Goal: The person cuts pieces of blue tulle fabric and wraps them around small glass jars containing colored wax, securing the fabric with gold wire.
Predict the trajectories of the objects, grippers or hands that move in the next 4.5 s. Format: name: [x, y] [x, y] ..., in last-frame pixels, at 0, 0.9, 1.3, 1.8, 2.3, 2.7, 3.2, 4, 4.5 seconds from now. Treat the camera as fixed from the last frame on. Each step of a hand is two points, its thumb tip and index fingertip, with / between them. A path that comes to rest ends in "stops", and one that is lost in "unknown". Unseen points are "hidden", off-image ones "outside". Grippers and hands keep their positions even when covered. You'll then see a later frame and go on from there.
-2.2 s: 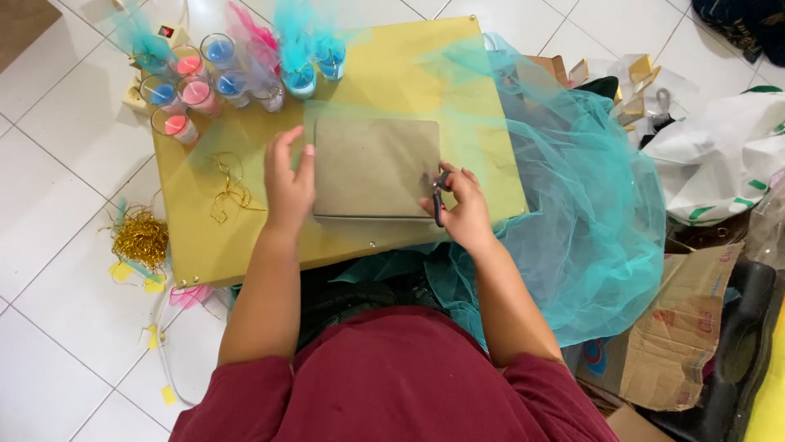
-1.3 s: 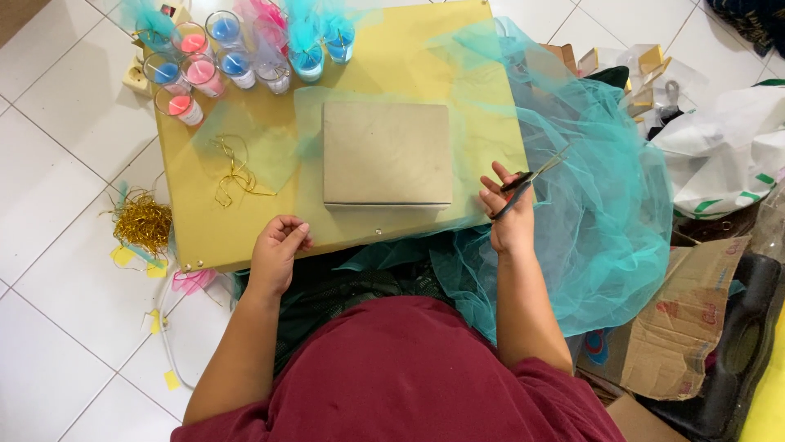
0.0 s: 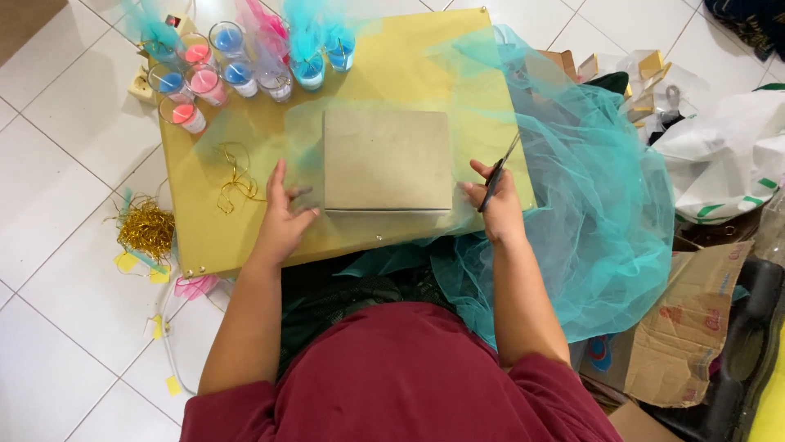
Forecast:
black-handled scissors: [498, 169] [490, 172] [495, 193] [426, 167] [468, 154] [495, 155] [532, 167] [518, 135] [515, 125]
teal tulle sheet: [383, 162] [385, 165] [371, 162] [369, 149] [361, 159] [374, 161] [396, 171] [398, 161] [391, 161]
small teal tulle scrap: [251, 150] [225, 184] [198, 203] [171, 269] [230, 298] stops
left hand: [315, 214]/[281, 162] [225, 190]/[212, 182] [202, 207]/[174, 191] [122, 224]/[134, 215] [198, 228]/[169, 215] [303, 192]/[295, 166] [329, 243]/[306, 180] [321, 187]/[304, 137] [312, 185]/[291, 133]
right hand: [467, 186]/[485, 174] [457, 177]/[472, 174] [464, 181]/[488, 181] [418, 187]/[444, 176] [446, 168]/[460, 163] [457, 172]/[478, 164] [493, 189]/[516, 170] [479, 162]/[498, 146] [474, 150]/[495, 133]

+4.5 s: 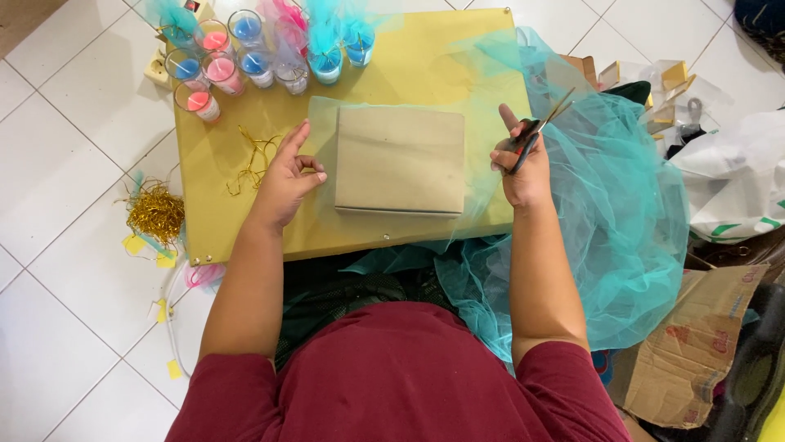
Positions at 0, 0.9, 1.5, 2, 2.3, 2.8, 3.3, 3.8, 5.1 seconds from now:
black-handled scissors: [535, 130] [503, 127] [507, 122] [534, 150] [535, 156] [528, 178] [569, 200] [494, 252] [503, 272]
left hand: [324, 179]/[306, 126] [323, 191]/[311, 131] [316, 185]/[300, 124] [428, 185]/[428, 150] [422, 189]/[416, 152] [422, 190]/[416, 151] [421, 191]/[415, 152] [485, 294]/[479, 243] [440, 234]/[443, 234]
right hand: [490, 153]/[513, 137] [482, 165]/[486, 125] [478, 155]/[489, 122] [505, 164]/[510, 148] [501, 174]/[509, 155] [494, 198]/[514, 169] [568, 212]/[526, 194] [476, 276]/[460, 265] [483, 288]/[483, 291]

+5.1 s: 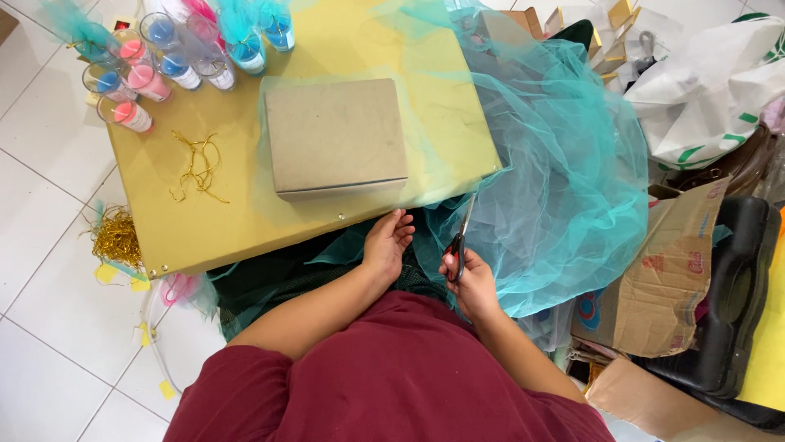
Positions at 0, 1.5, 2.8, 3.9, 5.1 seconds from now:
black-handled scissors: [462, 236] [432, 242] [431, 225] [424, 199] [422, 177]
left hand: [398, 210]/[403, 210] [424, 220]/[418, 219] [425, 223]/[419, 223] [426, 224]/[421, 222] [415, 161]/[403, 113]
right hand: [445, 255]/[446, 259] [427, 264]/[417, 270] [431, 231]/[422, 255] [437, 199]/[427, 234] [430, 180]/[416, 208]

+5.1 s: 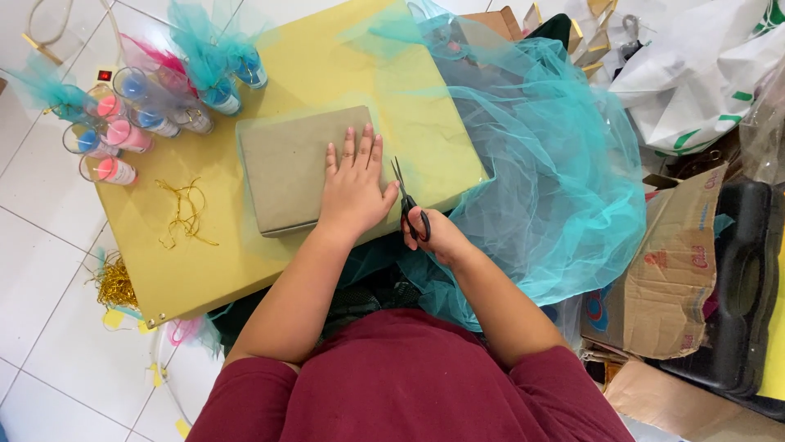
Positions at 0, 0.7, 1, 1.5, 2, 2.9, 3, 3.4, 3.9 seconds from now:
black-handled scissors: [406, 199] [404, 187] [400, 180] [405, 179] [405, 200] [405, 179] [404, 176] [405, 174] [412, 178]
left hand: [396, 185]/[379, 138] [395, 186]/[378, 138] [395, 187]/[378, 138] [374, 119]/[349, 80] [384, 122]/[381, 121] [379, 104]/[378, 115] [379, 103]/[378, 114] [378, 101]/[377, 113] [376, 97]/[375, 108]
right hand: [414, 202]/[404, 230] [409, 189]/[407, 217] [403, 179]/[405, 211] [405, 181]/[410, 208] [411, 198]/[400, 233] [396, 183]/[402, 215] [394, 186]/[400, 211] [396, 188]/[406, 205] [412, 182]/[407, 206]

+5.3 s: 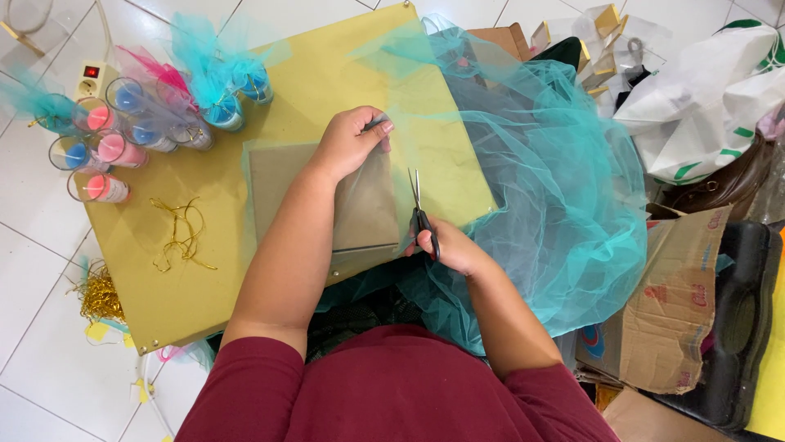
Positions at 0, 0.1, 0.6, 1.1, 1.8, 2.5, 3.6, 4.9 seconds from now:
black-handled scissors: [418, 214] [417, 212] [419, 203] [426, 205] [415, 188] [416, 178] [421, 161] [423, 184]
teal tulle sheet: [339, 199] [338, 198] [338, 198] [338, 198] [338, 197] [338, 198] [337, 197] [312, 207]
left hand: [389, 124]/[389, 134] [389, 125]/[389, 134] [389, 124]/[389, 134] [389, 124]/[389, 134] [389, 123]/[389, 131] [389, 125]/[389, 132] [390, 125]/[390, 135] [362, 225]/[338, 173]
right hand: [412, 230]/[407, 243] [410, 232]/[409, 243] [410, 221]/[417, 236] [426, 215]/[417, 232] [407, 205]/[411, 221] [405, 197]/[422, 215] [412, 175]/[420, 196] [391, 214]/[406, 199]

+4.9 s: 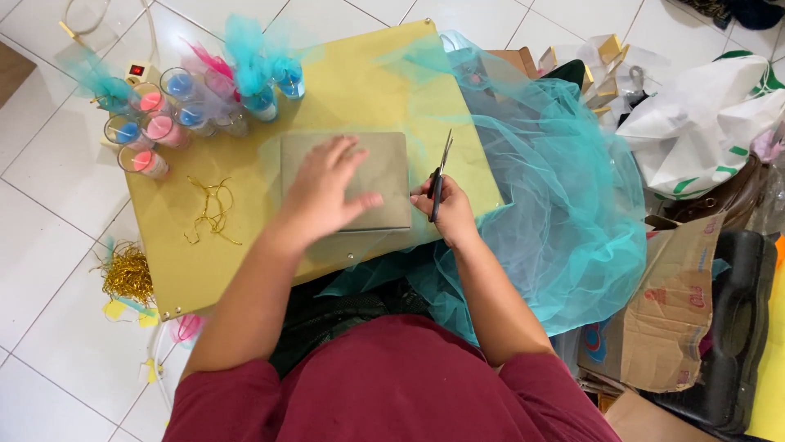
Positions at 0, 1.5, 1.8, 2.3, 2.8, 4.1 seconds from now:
black-handled scissors: [439, 174] [395, 154] [393, 165] [430, 161] [445, 162] [460, 157]
left hand: [385, 199]/[366, 153] [326, 233]/[317, 211] [321, 197]/[334, 193] [335, 189]/[334, 173] [293, 197]/[275, 164] [290, 224]/[266, 173]
right hand: [408, 200]/[423, 188] [407, 176]/[413, 153] [385, 195]/[402, 183] [410, 185]/[435, 167] [411, 182]/[434, 166] [426, 174]/[454, 155]

